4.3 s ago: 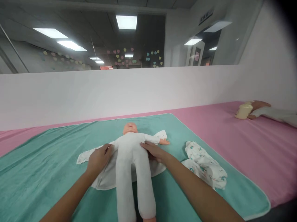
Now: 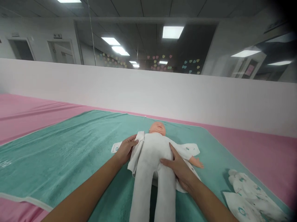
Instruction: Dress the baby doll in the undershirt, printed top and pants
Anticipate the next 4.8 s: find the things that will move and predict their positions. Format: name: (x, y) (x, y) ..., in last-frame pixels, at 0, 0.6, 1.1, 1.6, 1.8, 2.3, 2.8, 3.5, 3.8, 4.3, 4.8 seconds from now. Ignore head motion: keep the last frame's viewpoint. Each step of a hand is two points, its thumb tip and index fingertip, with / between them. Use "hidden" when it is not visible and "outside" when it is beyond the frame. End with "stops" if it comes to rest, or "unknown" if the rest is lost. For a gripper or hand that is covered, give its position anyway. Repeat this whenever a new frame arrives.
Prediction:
baby doll with white cloth body: (155, 157) (155, 159) (153, 160) (152, 158) (147, 159) (149, 159) (148, 160) (142, 159) (141, 158) (143, 159) (142, 161)
white printed baby top: (137, 153) (147, 155) (145, 157) (143, 156) (136, 158) (142, 160) (149, 146) (166, 167) (171, 163) (179, 163) (158, 153)
left hand: (140, 141)/(142, 134) (142, 157)/(153, 153) (130, 138)/(128, 144) (129, 134)/(127, 138) (130, 135)/(130, 139) (150, 141)/(154, 138) (181, 162)/(180, 160) (172, 147)/(175, 147) (169, 149)/(169, 149) (170, 147)/(168, 143) (159, 138)/(159, 138)
right hand: (163, 157)/(171, 143) (162, 156)/(169, 146) (163, 156)/(168, 145) (161, 163)/(165, 145) (158, 166)/(162, 146) (157, 164)/(160, 146) (165, 168)/(158, 158) (178, 153)/(180, 155) (191, 144)/(187, 150) (185, 159)/(179, 149) (166, 180)/(158, 155)

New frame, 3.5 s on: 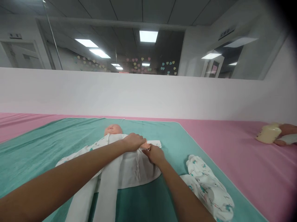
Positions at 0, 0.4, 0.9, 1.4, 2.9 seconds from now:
white printed baby top: (132, 165) (135, 160) (129, 158) (120, 153) (111, 156)
left hand: (138, 145)/(141, 144) (136, 147)/(136, 147) (138, 145)/(138, 142) (125, 138)/(126, 138) (94, 153)/(102, 158)
right hand: (145, 150)/(148, 151) (154, 139)/(152, 145) (133, 154)/(132, 146) (120, 177)/(113, 154) (133, 152)/(135, 161)

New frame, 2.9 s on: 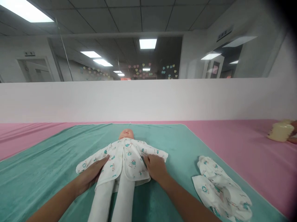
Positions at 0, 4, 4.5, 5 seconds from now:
baby doll with white cloth body: (122, 164) (127, 147) stops
white printed baby top: (124, 159) (130, 143) stops
left hand: (111, 156)/(116, 161) (130, 146)/(131, 144) stops

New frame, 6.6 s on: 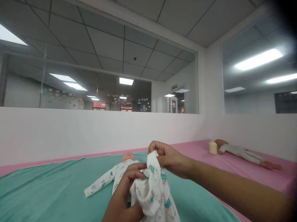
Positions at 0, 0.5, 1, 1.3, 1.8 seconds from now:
left hand: (147, 197)/(142, 181) (101, 200)/(101, 203) unknown
right hand: (153, 165)/(153, 156) (149, 204)/(160, 198) (163, 165)/(166, 160) unknown

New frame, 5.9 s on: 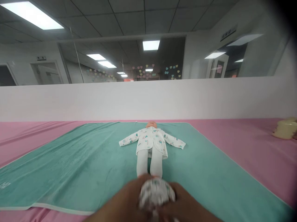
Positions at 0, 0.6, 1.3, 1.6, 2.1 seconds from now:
white printed baby pants: (157, 197) (154, 189) (152, 171) (143, 167) (137, 166)
right hand: (158, 211)/(153, 210) (161, 179)/(161, 180) (170, 166)/(166, 161) (168, 165)/(167, 161) (145, 150)/(144, 149)

